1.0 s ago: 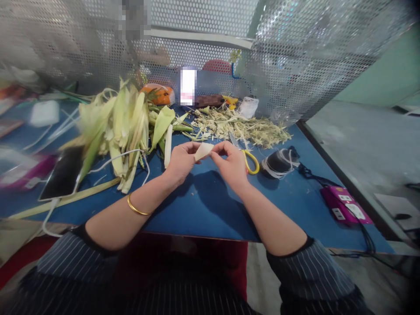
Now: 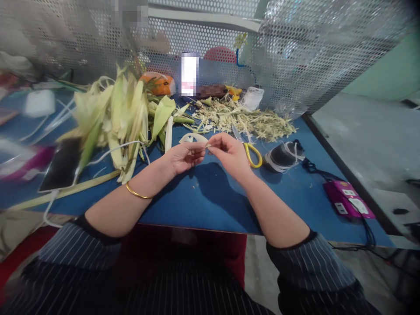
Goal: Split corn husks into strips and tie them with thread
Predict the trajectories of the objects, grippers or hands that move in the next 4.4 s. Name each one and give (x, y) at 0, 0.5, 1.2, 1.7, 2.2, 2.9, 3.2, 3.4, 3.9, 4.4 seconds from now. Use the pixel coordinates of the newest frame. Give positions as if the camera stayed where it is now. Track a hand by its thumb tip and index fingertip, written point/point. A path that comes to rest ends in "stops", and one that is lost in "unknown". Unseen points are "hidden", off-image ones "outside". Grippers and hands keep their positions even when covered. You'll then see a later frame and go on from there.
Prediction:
pale corn husk strip, rolled up: (197, 139) (197, 139) (211, 148) (214, 145) (206, 144) (213, 145) (203, 136) (202, 137) (211, 142) (215, 141)
left hand: (205, 146)/(203, 147) (209, 145)/(207, 145) (214, 147)/(210, 147) (215, 148)/(209, 149) (207, 146)/(207, 144) (216, 147)/(209, 149) (211, 143)/(206, 148) (208, 143)/(206, 147) (212, 144)/(208, 147) (213, 145)/(209, 148)

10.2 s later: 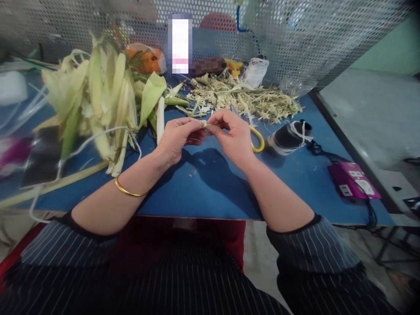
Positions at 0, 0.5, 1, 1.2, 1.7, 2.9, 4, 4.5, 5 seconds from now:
pale corn husk strip, rolled up: (205, 124) (207, 128) (205, 127) (205, 127) (207, 128) (208, 134) (218, 158) (205, 139) (201, 138)
red and yellow scissors: (255, 137) (255, 137) (255, 137) (255, 137) (255, 137) (255, 137) (255, 137) (255, 137) (240, 132)
length of white thread: hidden hidden hidden hidden hidden hidden (237, 153) (220, 147) (216, 152)
left hand: (205, 123)/(205, 129) (209, 126)/(209, 126) (207, 126)/(206, 129) (206, 123)/(202, 126) (211, 123)/(208, 130) (213, 130)/(209, 136) (223, 153)/(217, 160) (208, 134)/(206, 140) (206, 133)/(203, 139)
right hand: (207, 126)/(209, 126) (210, 126)/(212, 127) (207, 128)/(207, 128) (206, 128)/(209, 129) (205, 129)/(206, 129) (259, 117)/(271, 126) (201, 183)/(199, 178) (281, 146)/(295, 136) (246, 139)/(250, 131)

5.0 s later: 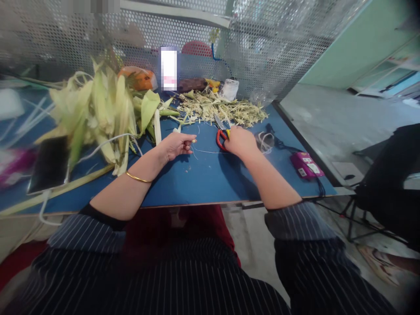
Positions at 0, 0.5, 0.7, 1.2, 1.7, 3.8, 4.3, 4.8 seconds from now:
pale corn husk strip, rolled up: (194, 141) (192, 136) (192, 134) (193, 132) (192, 130) (178, 118) (180, 121) (188, 127)
red and yellow scissors: (224, 134) (243, 128) (243, 166) (233, 173) (244, 173) (225, 173) stops
length of white thread: (207, 151) (209, 150) (209, 151) (204, 145) (202, 140) (190, 115) (192, 116) (189, 116)
left hand: (198, 136)/(196, 141) (195, 131)/(194, 136) (195, 131)/(194, 136) (196, 127)/(195, 133) (195, 126)/(193, 132) (179, 114)/(179, 118) (183, 116)/(181, 120) (193, 122)/(189, 128)
right hand: (229, 140)/(232, 134) (237, 130)/(234, 128) (258, 152)/(236, 162) (238, 154)/(222, 174) (239, 164)/(235, 170) (195, 111)/(194, 110) (212, 119)/(211, 116) (187, 133)/(183, 130)

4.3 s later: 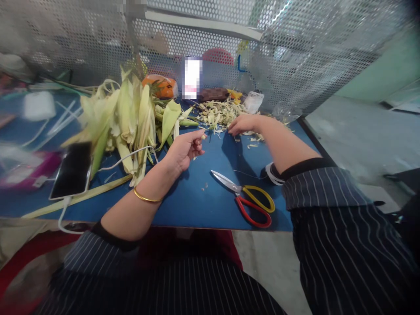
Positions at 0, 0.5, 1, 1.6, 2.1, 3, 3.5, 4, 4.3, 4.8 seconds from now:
pale corn husk strip, rolled up: (203, 136) (212, 146) (205, 139) (220, 160) (213, 150) (203, 140) (211, 141) (214, 143) (208, 142) hidden
red and yellow scissors: (245, 197) (245, 197) (242, 196) (241, 172) stops
length of white thread: (215, 131) (219, 140) (213, 138) (222, 144) (228, 148) (224, 180) stops
narrow folded husk strip: hidden hidden hidden hidden hidden (212, 129) (224, 132) (220, 135) (226, 132) (244, 115)
left hand: (206, 131)/(204, 136) (217, 141)/(213, 147) (207, 133)/(205, 139) (228, 155)/(223, 161) (217, 145)/(214, 151) (205, 133)/(205, 140) (214, 135)/(214, 140) (216, 138)/(214, 143) (209, 135)/(208, 142) (223, 126)/(220, 131)
right hand: (232, 132)/(231, 128) (209, 150)/(204, 146) (256, 210)/(245, 189) (223, 168)/(219, 155) (235, 142)/(233, 145) (217, 129)/(216, 131) (229, 139)/(225, 141) (226, 142)/(221, 144) (234, 136)/(229, 140) (250, 127)/(243, 131)

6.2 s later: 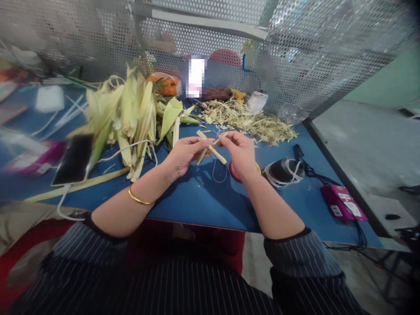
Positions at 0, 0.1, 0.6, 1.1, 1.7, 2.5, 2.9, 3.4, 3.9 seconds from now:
pale corn husk strip, rolled up: (203, 155) (203, 155) (203, 157) (204, 156) (209, 155) (212, 158) (212, 157) (211, 158) (209, 153)
narrow folded husk strip: (213, 149) (213, 149) (205, 140) (214, 147) (217, 146) (213, 140) (214, 137) (215, 136) (209, 134)
right hand: (221, 135)/(221, 137) (227, 134)/(229, 132) (213, 146)/(211, 146) (227, 135)/(228, 139) (221, 135)/(224, 140) (214, 147)/(212, 148) (216, 146)/(212, 147) (215, 148)/(210, 148) (214, 151)/(206, 151)

